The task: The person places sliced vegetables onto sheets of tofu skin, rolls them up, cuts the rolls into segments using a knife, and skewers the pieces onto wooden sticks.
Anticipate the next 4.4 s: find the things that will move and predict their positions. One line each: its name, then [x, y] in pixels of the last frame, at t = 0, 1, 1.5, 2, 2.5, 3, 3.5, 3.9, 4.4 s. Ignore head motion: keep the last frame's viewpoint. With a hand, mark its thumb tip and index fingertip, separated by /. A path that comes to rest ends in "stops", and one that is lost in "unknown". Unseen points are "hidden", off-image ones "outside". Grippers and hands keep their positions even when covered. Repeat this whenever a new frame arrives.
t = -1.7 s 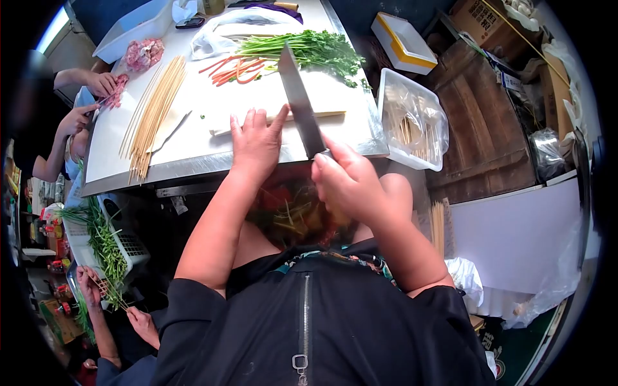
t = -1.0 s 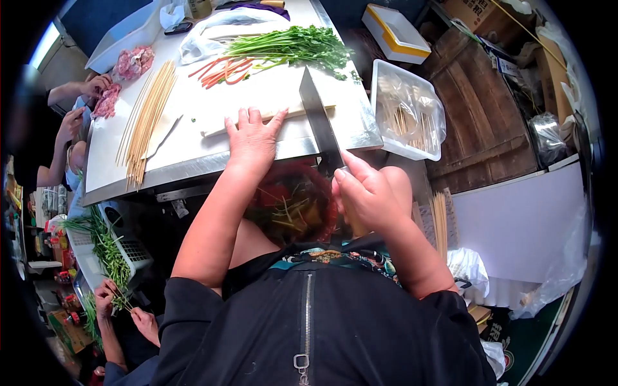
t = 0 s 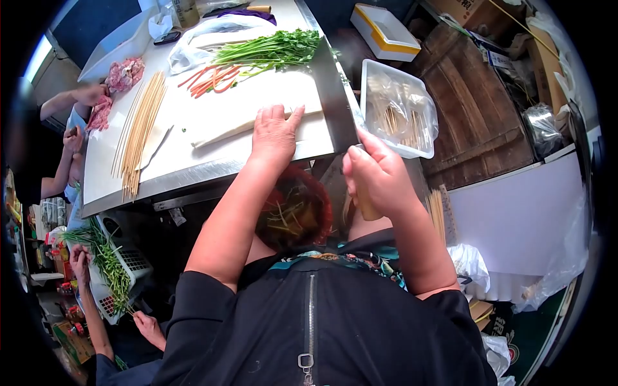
cleaver with wooden handle: [337, 111] [314, 101] [283, 130] [264, 111] [212, 161] [201, 159] [200, 143] [230, 154] [226, 149]
left hand: [285, 128]/[300, 105] [280, 127]/[286, 95] [266, 130]/[266, 107] [263, 129]/[269, 110] [176, 139]/[170, 121] [219, 141]/[217, 124] [220, 142]/[219, 128] [221, 142]/[219, 128] [240, 138]/[239, 120]
right hand: [351, 151]/[347, 126] [328, 133]/[322, 120] [309, 165]/[304, 144] [282, 137]/[280, 122] [253, 187]/[248, 169] [243, 182]/[238, 179] [238, 177]/[238, 159] [265, 189]/[262, 170] [263, 175]/[258, 167]

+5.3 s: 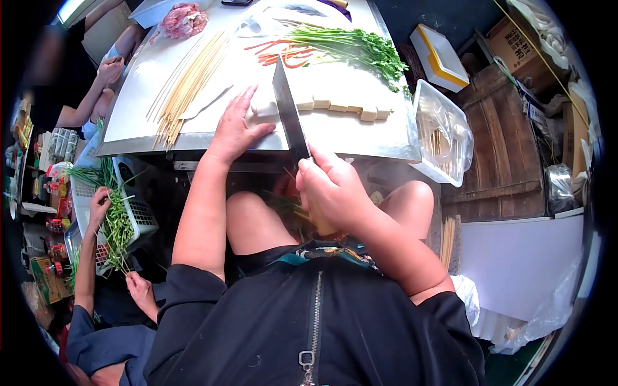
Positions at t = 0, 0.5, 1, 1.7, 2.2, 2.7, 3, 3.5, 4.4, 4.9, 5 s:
cleaver with wooden handle: [291, 121] [281, 100] [381, 10] [368, 15] [395, 37] stops
tofu skin roll segment: [383, 113] [383, 113] [383, 113] [383, 113] [383, 112] [389, 121] [392, 125] [397, 131] [397, 133] [402, 141] [401, 145]
left hand: [272, 125]/[256, 84] [269, 115]/[271, 101] [264, 109]/[246, 82] [273, 108]/[247, 82] [291, 115]/[271, 83] [382, 123]/[384, 116] [388, 132]/[389, 123] [392, 132]/[390, 126] [392, 136]/[388, 134] [394, 144]/[389, 138] [395, 149]/[390, 143]
right hand: [303, 165]/[292, 148] [286, 132]/[280, 132] [395, 37]/[393, 23] [378, 30]/[379, 25] [383, 113]/[382, 107] [392, 125]/[394, 120] [397, 139]/[397, 130] [409, 127]/[404, 110] [401, 142]/[402, 137] [399, 148]/[402, 134] [401, 150]/[403, 141]

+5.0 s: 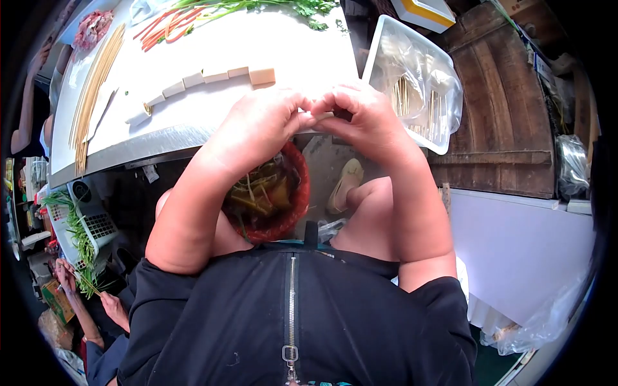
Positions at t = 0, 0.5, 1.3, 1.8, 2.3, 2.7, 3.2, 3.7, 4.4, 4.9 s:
tofu skin roll segment: [319, 113] [312, 97] [301, 75] [335, 150] [293, 122] [287, 108] [296, 109] [295, 107] [339, 108] [328, 58]
wooden skewer: hidden hidden hidden hidden hidden hidden [330, 157] [320, 147] [352, 130] hidden
left hand: [310, 120]/[304, 110] [308, 106]/[301, 94] [296, 86]/[295, 64] [314, 152]/[336, 137] [284, 135]/[287, 114] [282, 118]/[280, 101] [288, 115]/[282, 103] [290, 114]/[284, 103] [330, 113]/[330, 100] [298, 47]/[301, 8]
right hand: [318, 121]/[321, 106] [323, 102]/[320, 91] [309, 81]/[303, 66] [344, 139]/[323, 135] [416, 232]/[419, 233] [427, 233]/[425, 234] [351, 209]/[348, 187] [342, 200]/[339, 177] [355, 149]/[351, 130] [345, 76]/[345, 66]

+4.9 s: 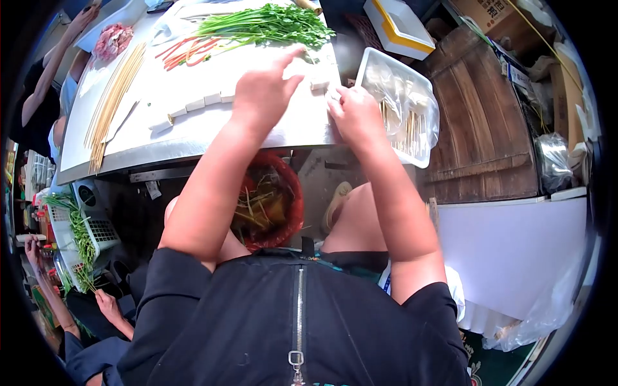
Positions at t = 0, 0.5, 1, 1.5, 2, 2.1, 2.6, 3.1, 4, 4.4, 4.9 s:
tofu skin roll segment: [268, 96] [270, 93] [275, 101] [279, 121] [284, 132] [282, 132] [287, 120] [283, 128] [288, 126] [296, 125] [289, 112]
left hand: [297, 77]/[300, 47] [233, 80]/[230, 63] [256, 97]/[259, 82] [273, 127]/[274, 116] [275, 136]/[272, 128] [274, 134]/[270, 128] [278, 124]/[272, 115] [277, 132]/[277, 121] [282, 136]/[288, 113] [284, 129]/[281, 120] [280, 118]/[279, 106]
right hand: [333, 100]/[333, 93] [273, 92]/[275, 83] [287, 109]/[282, 99] [289, 122]/[283, 105] [289, 136]/[288, 120] [289, 136]/[289, 127] [289, 124]/[291, 116] [289, 131]/[290, 122] [294, 128]/[296, 121] [293, 132]/[296, 117] [296, 120]/[292, 113]

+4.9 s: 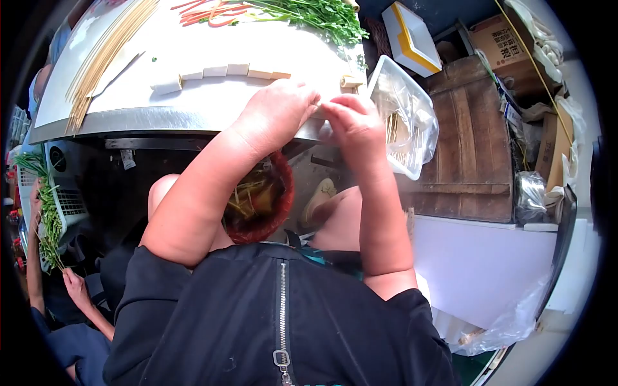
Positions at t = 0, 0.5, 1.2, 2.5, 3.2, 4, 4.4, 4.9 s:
tofu skin roll segment: [351, 82] [351, 82] [347, 141] [349, 141] [341, 72] stops
tofu skin roll segment: [321, 104] [327, 90] [324, 97] [324, 91] [338, 64] stops
tofu skin roll segment: [281, 74] [281, 74] [281, 74] [281, 74] [281, 74] hidden hidden [286, 112]
wooden skewer: hidden hidden [361, 161] [360, 154] [357, 94] [360, 103] stops
left hand: [312, 109]/[313, 96] [331, 98]/[330, 91] [324, 97]/[320, 88] [324, 94]/[321, 87] [296, 44]/[300, 31] [268, 43]/[273, 28] [294, 99]/[296, 90] [289, 114]/[287, 106]
right hand: [328, 116]/[327, 107] [335, 100]/[330, 85] [370, 188]/[370, 178] [376, 186]/[374, 175] [361, 113]/[362, 109] [301, 78]/[308, 67] [303, 114]/[298, 105] [299, 122]/[306, 108]

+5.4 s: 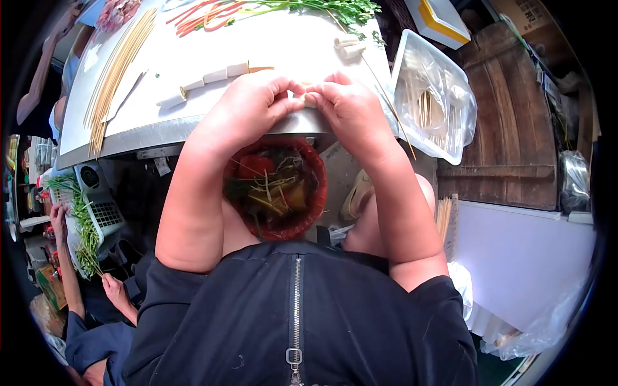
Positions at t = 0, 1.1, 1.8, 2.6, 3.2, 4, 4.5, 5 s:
tofu skin roll segment: [353, 48] [353, 48] [357, 64] [360, 83] [361, 132] [335, 87] [332, 39] [335, 37]
tofu skin roll segment: [347, 41] [347, 41] [349, 55] [352, 74] [353, 123] [326, 80] [326, 30] [327, 30]
tofu skin roll segment: [302, 97] [310, 90] [301, 63] [318, 75] [317, 74] [317, 73] [321, 22] [318, 23]
wooden skewer: [380, 88] [380, 88] [380, 95] [380, 104] [377, 144] [350, 102] [360, 90] [370, 77]
left hand: [299, 100]/[296, 93] [305, 97]/[304, 80] [287, 67]/[280, 35] [316, 78]/[312, 67] [314, 76]/[310, 63] [311, 73]/[312, 67] [204, 33]/[192, 13] [318, 88]/[318, 81]
right hand: [310, 102]/[311, 92] [317, 98]/[319, 89] [314, 66]/[312, 48] [397, 133]/[394, 121] [395, 180]/[394, 168] [376, 128]/[368, 114] [344, 51]/[338, 36] [399, 174]/[396, 179]

